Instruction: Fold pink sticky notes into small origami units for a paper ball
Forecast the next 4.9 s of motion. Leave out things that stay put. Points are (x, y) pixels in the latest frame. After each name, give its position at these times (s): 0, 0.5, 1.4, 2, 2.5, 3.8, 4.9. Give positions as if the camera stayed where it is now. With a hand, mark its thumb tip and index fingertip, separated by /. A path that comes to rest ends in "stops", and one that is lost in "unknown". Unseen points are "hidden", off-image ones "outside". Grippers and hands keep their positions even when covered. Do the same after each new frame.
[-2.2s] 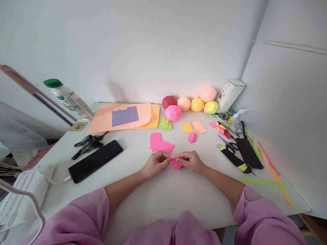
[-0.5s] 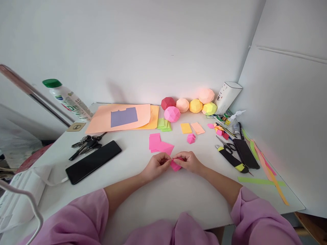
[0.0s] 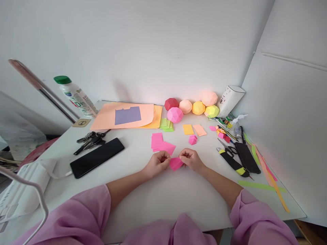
left hand: (172, 160)/(168, 161) (170, 155)/(167, 158) (171, 153)/(169, 149) (172, 154)/(167, 155) (172, 156)/(172, 156) (174, 160)/(178, 156) (175, 162)/(176, 166)
right hand: (180, 158)/(182, 159) (178, 158)/(175, 161) (180, 156)/(176, 155) (178, 161)/(175, 153) (178, 161)/(178, 161) (178, 158)/(176, 161) (178, 158)/(178, 158)

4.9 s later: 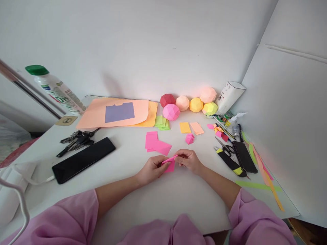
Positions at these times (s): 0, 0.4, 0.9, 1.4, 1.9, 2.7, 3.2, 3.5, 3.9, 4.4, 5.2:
left hand: (171, 163)/(172, 167) (172, 164)/(170, 171) (171, 163)/(176, 164) (171, 163)/(176, 162) (171, 164)/(176, 165) (171, 162)/(173, 165) (172, 162)/(172, 163) (171, 161)/(171, 162) (171, 161)/(169, 164) (168, 157)/(165, 166) (170, 163)/(169, 165)

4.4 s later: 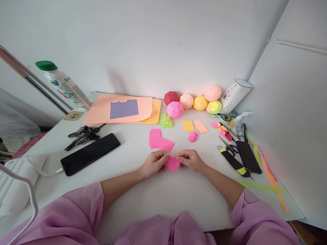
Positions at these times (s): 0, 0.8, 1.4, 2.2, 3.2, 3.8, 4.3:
pink sticky note: (172, 163) (172, 165) (174, 164) (171, 162) (175, 157) (176, 163) (173, 162)
left hand: (171, 154)/(168, 163) (173, 160)/(171, 163) (172, 158)/(170, 159) (170, 155)/(167, 158) (171, 155)/(168, 161) (176, 166)/(176, 157) (175, 160)/(172, 160)
right hand: (177, 159)/(174, 160) (176, 159)/(176, 162) (178, 159)/(180, 160) (182, 153)/(183, 154) (179, 153)/(180, 155) (177, 158)/(177, 159) (176, 160)/(178, 161)

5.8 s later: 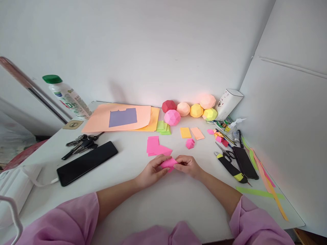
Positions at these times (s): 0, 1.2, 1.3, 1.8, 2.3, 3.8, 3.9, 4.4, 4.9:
left hand: (168, 168)/(172, 159) (168, 161)/(172, 161) (169, 162)/(173, 164) (172, 171)/(169, 167) (166, 161)/(160, 165) (169, 167)/(173, 157) (170, 166)/(174, 160) (171, 167)/(172, 173) (171, 167)/(175, 165)
right hand: (175, 166)/(175, 168) (174, 165)/(172, 162) (174, 165)/(171, 161) (172, 169)/(171, 165) (172, 170)/(174, 166) (175, 163)/(177, 170) (175, 163)/(177, 169) (175, 165)/(173, 159) (175, 166)/(173, 165)

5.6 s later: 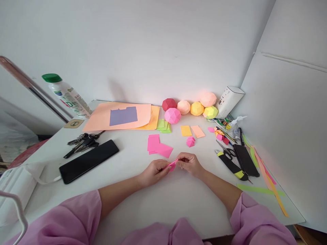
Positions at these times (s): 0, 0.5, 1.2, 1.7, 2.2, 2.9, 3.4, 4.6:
left hand: (171, 167)/(169, 175) (171, 167)/(168, 176) (170, 167)/(164, 175) (171, 167)/(169, 172) (171, 163)/(170, 167) stops

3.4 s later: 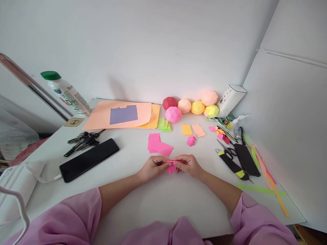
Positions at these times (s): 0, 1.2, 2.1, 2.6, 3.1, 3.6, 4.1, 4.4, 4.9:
left hand: (171, 163)/(173, 166) (170, 162)/(171, 165) (170, 162)/(170, 166) (171, 162)/(169, 167) (171, 161)/(167, 165) (169, 159)/(166, 162) (171, 162)/(168, 164) (167, 157)/(165, 160) (165, 156)/(167, 159)
right hand: (175, 164)/(171, 162) (175, 163)/(171, 164) (174, 163)/(171, 164) (174, 163)/(172, 166) (175, 160)/(174, 165) (179, 156)/(179, 159) (174, 162)/(174, 165) (179, 157)/(180, 161) (180, 157)/(181, 160)

